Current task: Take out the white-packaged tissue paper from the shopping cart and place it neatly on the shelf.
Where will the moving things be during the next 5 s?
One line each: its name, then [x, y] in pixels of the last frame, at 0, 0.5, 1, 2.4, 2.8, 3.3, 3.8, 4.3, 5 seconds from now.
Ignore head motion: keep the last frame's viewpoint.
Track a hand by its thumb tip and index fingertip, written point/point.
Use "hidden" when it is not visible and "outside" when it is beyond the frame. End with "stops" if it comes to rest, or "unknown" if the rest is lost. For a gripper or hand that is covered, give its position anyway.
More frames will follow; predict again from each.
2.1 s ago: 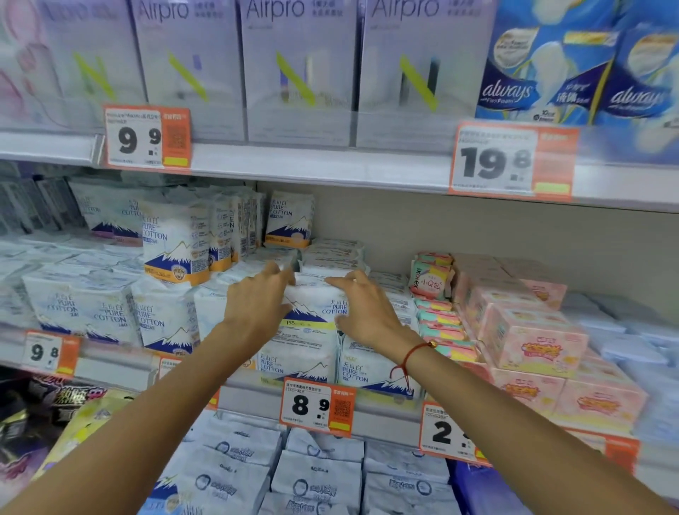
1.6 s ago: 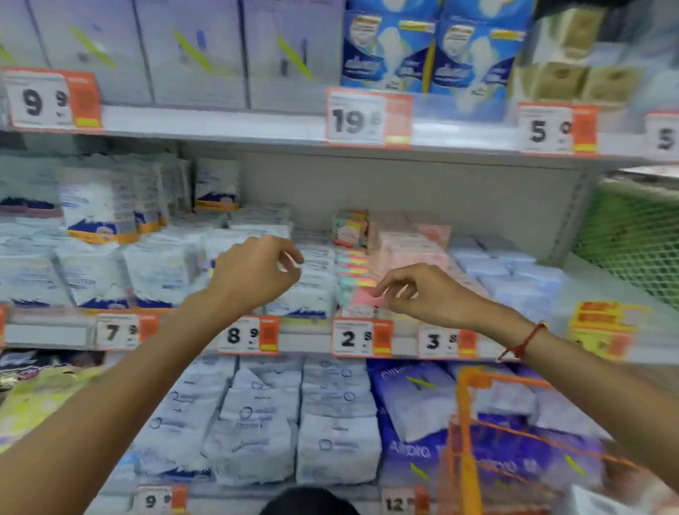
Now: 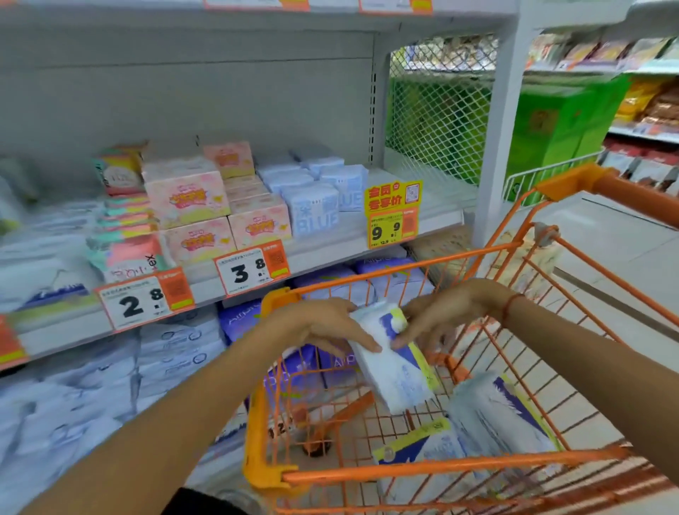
white Pure Cotton pack with yellow stripe: [395, 356] [365, 309] [332, 279] outside outside outside outside outside outside
white Pure Cotton pack with yellow stripe: [424, 457] [424, 457] [393, 372] outside [9, 142] [35, 201] [26, 162] [23, 139] [39, 137]
left hand: [381, 344]/[372, 323] [375, 308]/[349, 283] [331, 258]/[336, 263] outside outside outside outside outside outside
right hand: [404, 337]/[398, 338] [420, 404]/[403, 393] [400, 385]/[370, 352] [18, 89]/[14, 111] [46, 107]/[32, 116] [51, 213]/[62, 180] [30, 164]/[41, 125] [49, 154]/[38, 114] [51, 142]/[37, 115]

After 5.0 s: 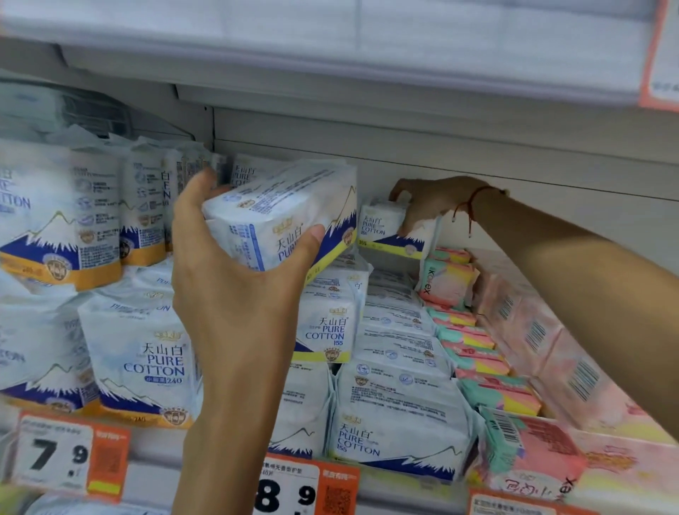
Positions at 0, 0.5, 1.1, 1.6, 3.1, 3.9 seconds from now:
white Pure Cotton pack with yellow stripe: [286, 218] [288, 224] [304, 231] [399, 232] [402, 279] [400, 278]
white Pure Cotton pack with yellow stripe: [395, 228] [393, 235] [389, 264] hidden hidden hidden
left hand: [324, 226]/[214, 164] [323, 232]/[221, 166] [337, 237]/[238, 168] [429, 230]/[348, 185] [377, 269]/[386, 247] outside
right hand: [397, 234]/[388, 205] [392, 236]/[377, 210] [392, 268]/[382, 241] [444, 236]/[406, 238] [446, 283]/[434, 252] outside

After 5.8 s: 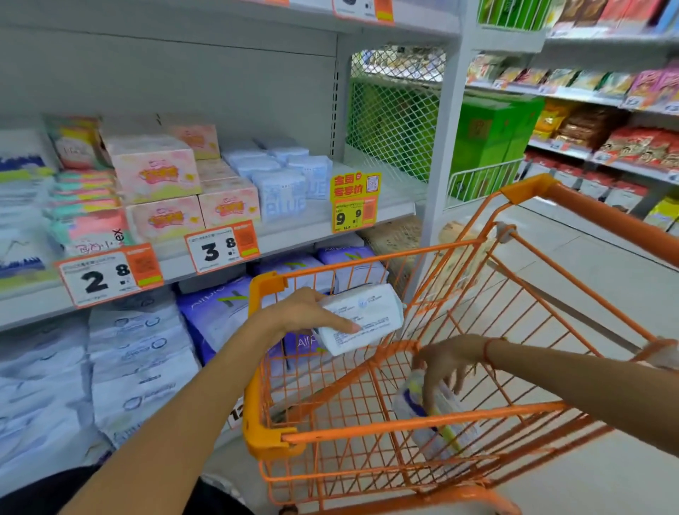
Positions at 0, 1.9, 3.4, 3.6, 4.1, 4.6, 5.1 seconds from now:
white Pure Cotton pack with yellow stripe: [361, 316] outside outside outside outside outside outside
white Pure Cotton pack with yellow stripe: [435, 416] [156, 198] [15, 202] outside outside outside outside
left hand: [357, 326]/[342, 312] outside outside outside outside outside outside
right hand: [418, 401]/[412, 375] [97, 144]/[112, 159] [33, 196]/[39, 187] [12, 159]/[19, 171] outside outside outside

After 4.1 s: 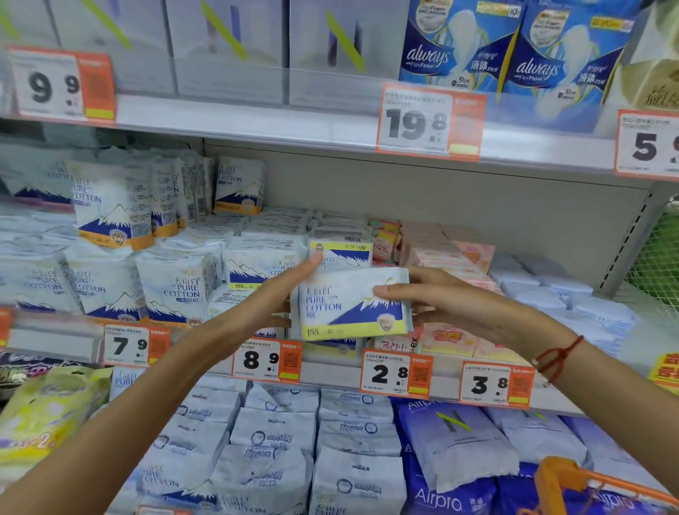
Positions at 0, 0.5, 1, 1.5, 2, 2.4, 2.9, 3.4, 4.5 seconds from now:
white Pure Cotton pack with yellow stripe: [353, 304] [291, 276] [263, 238] [265, 220] [283, 223] [353, 232] [343, 271] [348, 269] [359, 261]
left hand: [326, 256]/[330, 272] [294, 267]/[281, 242] [258, 219]/[247, 213] [254, 198]/[253, 203] [278, 205]/[266, 211] [349, 214]/[320, 194] [324, 226]/[311, 212] [319, 253]/[327, 227] [237, 263]/[252, 228]
right hand: [374, 293]/[366, 285] [353, 246]/[342, 227] [336, 265]/[338, 232] [344, 247]/[355, 242] [341, 258]/[361, 241] [390, 195]/[372, 202] [351, 262]/[366, 243] [423, 296]/[409, 255] [290, 273]/[293, 230]

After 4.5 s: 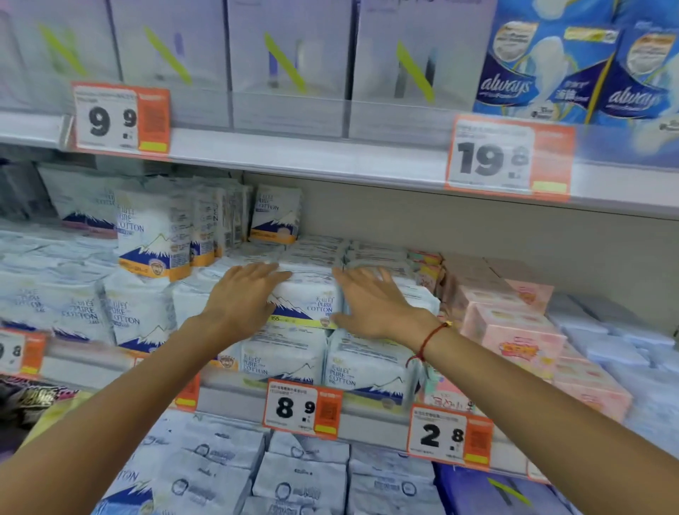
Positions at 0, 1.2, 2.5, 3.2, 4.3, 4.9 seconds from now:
white Pure Cotton pack with yellow stripe: [408, 297] [408, 297] [408, 297] [386, 304] [384, 308] [373, 306]
white Pure Cotton pack with yellow stripe: [302, 299] [279, 302] [287, 295] [334, 309] stops
left hand: [274, 298]/[290, 261] [257, 294]/[292, 264] [291, 293]/[300, 262] [376, 325]/[371, 272] [367, 318]/[376, 268] [357, 309]/[369, 270]
right hand: [330, 312]/[333, 264] [308, 312]/[309, 254] [326, 300]/[324, 277] [397, 333]/[413, 310] [406, 261]/[404, 269] [382, 317]/[400, 296]

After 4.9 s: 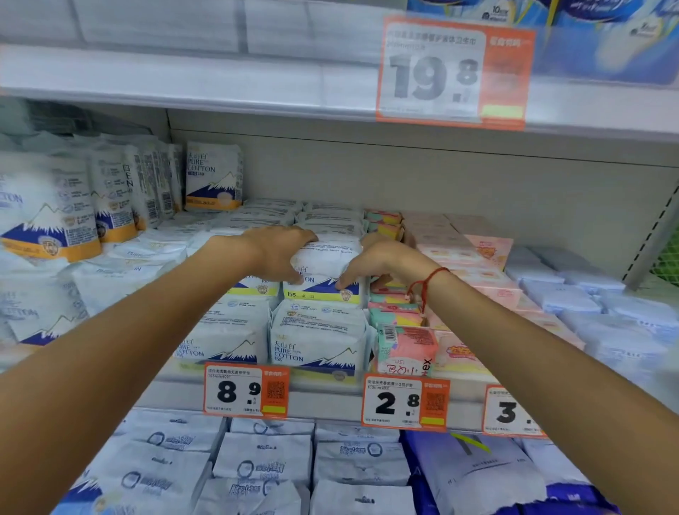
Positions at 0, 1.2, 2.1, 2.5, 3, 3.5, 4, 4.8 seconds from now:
white Pure Cotton pack with yellow stripe: [325, 272] [339, 272] stops
small pink and teal pack: hidden [385, 237] [385, 237] [384, 239] [384, 238] [384, 237] [385, 237] [399, 248]
left hand: [305, 277]/[318, 233] [319, 326]/[311, 287] [376, 201]/[385, 197] [376, 240]/[366, 225] [379, 241]/[371, 216] [380, 234]/[370, 214] [383, 239]/[374, 214] [378, 382]/[379, 342]
right hand: [332, 283]/[354, 259] [341, 329]/[336, 295] [403, 223]/[398, 212] [393, 243]/[401, 222] [392, 241]/[387, 217] [392, 236]/[389, 212] [393, 244]/[390, 217] [411, 361]/[404, 334]

